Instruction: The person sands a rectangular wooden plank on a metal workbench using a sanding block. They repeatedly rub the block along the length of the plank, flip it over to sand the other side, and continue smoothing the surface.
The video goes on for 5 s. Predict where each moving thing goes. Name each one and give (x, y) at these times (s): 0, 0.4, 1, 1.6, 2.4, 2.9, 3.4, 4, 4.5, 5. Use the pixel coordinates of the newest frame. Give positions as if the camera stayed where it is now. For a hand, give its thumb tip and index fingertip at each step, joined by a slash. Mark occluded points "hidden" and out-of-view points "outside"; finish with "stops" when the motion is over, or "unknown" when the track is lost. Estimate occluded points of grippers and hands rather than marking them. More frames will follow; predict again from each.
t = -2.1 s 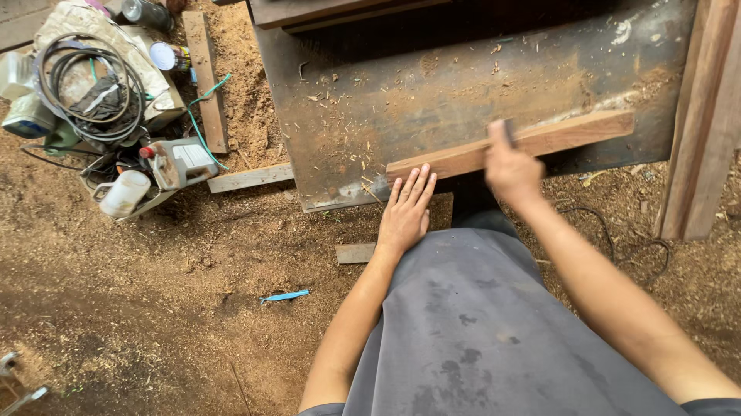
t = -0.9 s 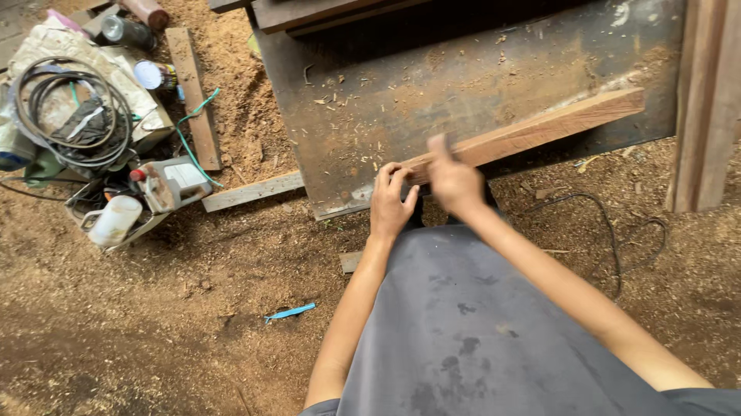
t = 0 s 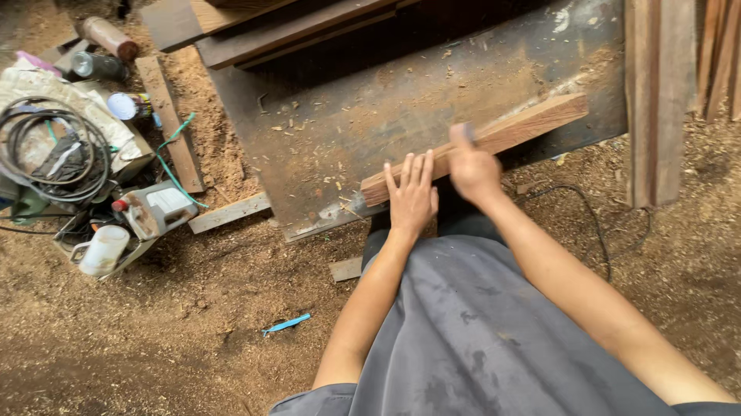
reddish-brown rectangular wooden plank: (476, 148) (479, 141) (478, 142) (477, 145) (483, 144) (478, 148) (480, 151) (479, 151) (485, 147) (492, 143)
dark sanding block: (463, 136) (526, 108) (518, 118) (543, 117) (531, 124) (536, 121) (530, 123) (574, 107) (529, 124) (505, 132)
left hand: (433, 189)/(428, 152) (480, 161)/(466, 132) (471, 167)/(473, 130) (471, 166)/(473, 133) (502, 155)/(506, 121) (498, 157)/(502, 125) (497, 160)/(503, 128) (498, 160)/(503, 125) (508, 184)/(518, 143) (471, 186)/(479, 145)
right hand: (454, 150)/(457, 125) (513, 117)/(513, 99) (512, 141)/(507, 111) (550, 158)/(529, 94) (528, 156)/(532, 96) (527, 147)/(527, 109) (522, 150)/(521, 114) (554, 125)/(562, 95) (517, 149)/(521, 113) (511, 158)/(503, 123)

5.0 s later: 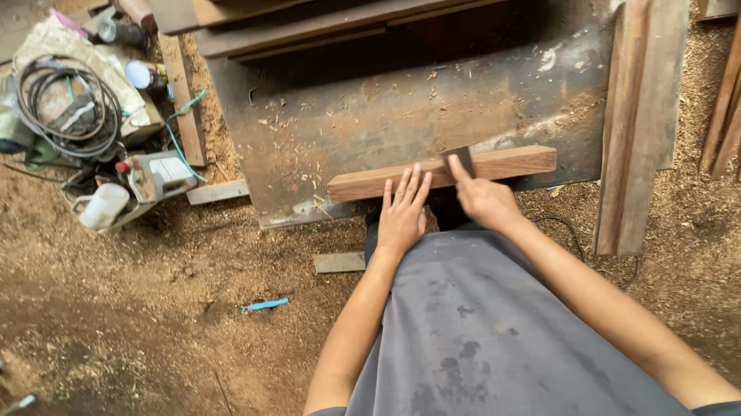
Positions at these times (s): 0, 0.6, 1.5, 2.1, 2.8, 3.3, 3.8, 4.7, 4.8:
reddish-brown rectangular wooden plank: (442, 172) (433, 175) (417, 183) (405, 185) (426, 181) (420, 184) (424, 188) (446, 166) (446, 166)
dark sanding block: (459, 163) (413, 176) (349, 191) (359, 189) (329, 184) (360, 183) (407, 184) (499, 145) (482, 145)
left hand: (418, 210)/(428, 172) (367, 224)/(363, 190) (331, 227)/(333, 196) (323, 214)/(319, 181) (325, 208)/(321, 182) (330, 216)/(320, 185) (335, 219)/(326, 190) (389, 218)/(390, 176) (405, 215)/(408, 173)
right hand: (461, 189)/(457, 154) (423, 202)/(405, 173) (362, 214)/(340, 190) (359, 214)/(355, 181) (327, 209)/(324, 165) (349, 197)/(355, 166) (385, 191)/(400, 163) (475, 154)/(493, 125) (463, 153)/(481, 123)

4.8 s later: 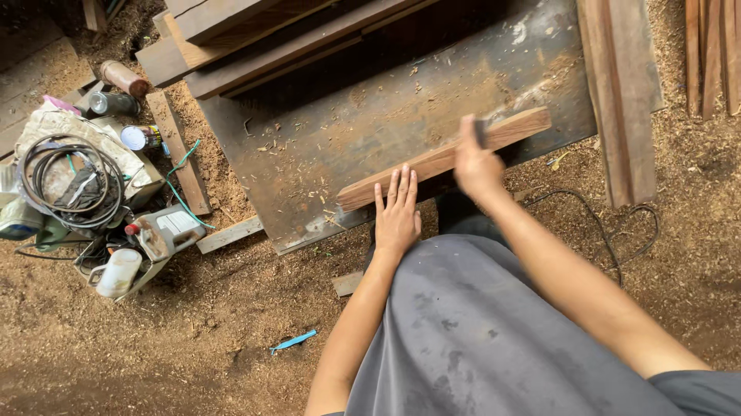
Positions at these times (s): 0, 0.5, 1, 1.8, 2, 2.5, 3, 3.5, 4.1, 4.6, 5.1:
reddish-brown rectangular wooden plank: (446, 158) (441, 154) (445, 158) (442, 155) (441, 153) (433, 162) (424, 165) (431, 161) (433, 162) (436, 164) (449, 153)
dark sanding block: (476, 134) (514, 115) (498, 129) (506, 116) (456, 133) (425, 154) (395, 176) (377, 177) (340, 190) (375, 181) (426, 155)
left hand: (415, 213)/(412, 171) (457, 196)/(456, 151) (465, 192)/(470, 149) (436, 195)/(419, 163) (425, 198)/(410, 167) (373, 221)/(357, 191) (355, 226)/(344, 197) (343, 219)/(332, 197) (332, 214)/(332, 201) (347, 217)/(333, 195) (370, 206)/(360, 183)
right hand: (460, 145)/(471, 113) (498, 131)/(508, 97) (487, 144)/(490, 112) (496, 133)/(496, 100) (447, 153)/(444, 119) (413, 168)/(414, 135) (386, 191)/(386, 163) (367, 189)/(366, 163) (341, 209)/(330, 182) (370, 193)/(371, 187) (413, 164)/(416, 159)

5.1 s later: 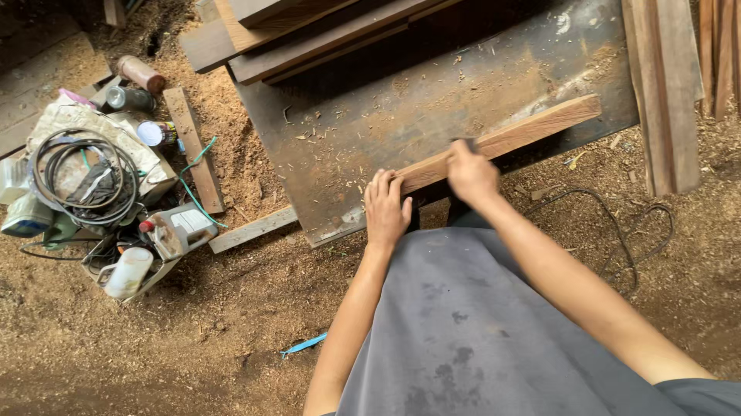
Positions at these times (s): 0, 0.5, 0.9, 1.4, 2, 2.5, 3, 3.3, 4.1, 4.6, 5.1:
reddish-brown rectangular wooden plank: (493, 144) (497, 143) (495, 142) (503, 139) (506, 136) (509, 132) (508, 137) (509, 134) (516, 143) (514, 132) (508, 133)
dark sanding block: (465, 148) (524, 118) (553, 103) (596, 91) (550, 112) (527, 116) (536, 109) (536, 108) (565, 115) (517, 116) (481, 130)
left hand: (409, 200)/(399, 176) (459, 203)/(456, 158) (492, 187)/(487, 142) (525, 179)/(530, 132) (516, 167)/(525, 126) (507, 171)/(508, 136) (510, 166)/(505, 137) (525, 166)/(525, 129) (548, 165)/(553, 130) (509, 170)/(499, 137) (455, 186)/(451, 155)
right hand: (452, 157)/(455, 153) (504, 132)/(507, 130) (543, 112)/(544, 113) (578, 99)/(573, 101) (543, 126)/(539, 123) (520, 126)/(524, 123) (527, 118)/(528, 115) (529, 118)/(532, 117) (553, 124)/(555, 122) (510, 123)/(512, 122) (476, 143)/(475, 141)

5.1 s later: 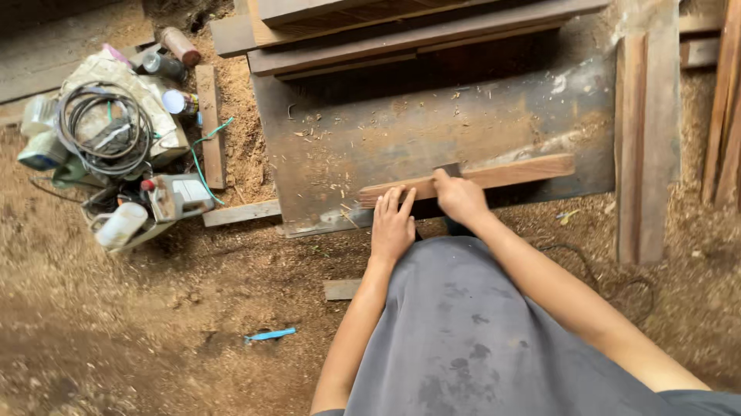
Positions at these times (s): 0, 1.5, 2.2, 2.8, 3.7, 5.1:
reddish-brown rectangular wooden plank: (467, 180) (463, 181) (456, 179) (455, 179) (484, 174) (477, 183)
dark sanding block: (448, 172) (384, 189) (379, 179) (386, 186) (451, 168) (553, 159)
left hand: (411, 218)/(412, 189) (360, 210)/(360, 192) (364, 207)/(359, 180) (361, 206)/(357, 179) (405, 230)/(405, 188) (496, 213)/(506, 173)
right hand: (440, 183)/(441, 180) (374, 198)/(378, 195) (371, 190)/(372, 186) (378, 195)/(382, 192) (441, 177)/(444, 179) (539, 168)/(546, 169)

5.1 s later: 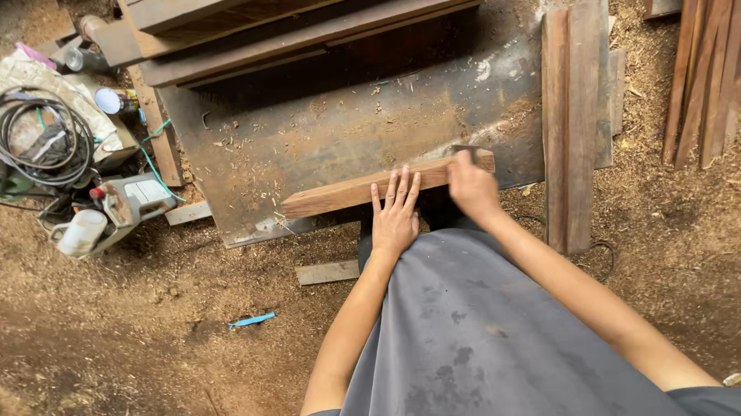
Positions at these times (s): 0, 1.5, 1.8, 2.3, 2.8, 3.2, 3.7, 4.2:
reddish-brown rectangular wooden plank: (390, 185) (368, 178) (377, 176) (378, 177) (370, 183) (373, 180) stops
dark sanding block: (465, 155) (432, 143) (388, 157) (359, 167) (315, 180) (298, 181) (285, 184) (289, 186)
left hand: (413, 213)/(417, 174) (333, 224)/(322, 187) (322, 226)/(313, 189) (315, 229)/(302, 190) (303, 233)/(280, 191) (290, 227)/(272, 186) (285, 218)/(275, 184) (284, 221)/(277, 185)
right hand: (452, 166)/(459, 166) (418, 151)/(420, 155) (367, 161)/(376, 167) (349, 171)/(355, 168) (300, 189)/(305, 184) (286, 186)/(290, 186) (275, 191)/(279, 190) (282, 195)/(288, 193)

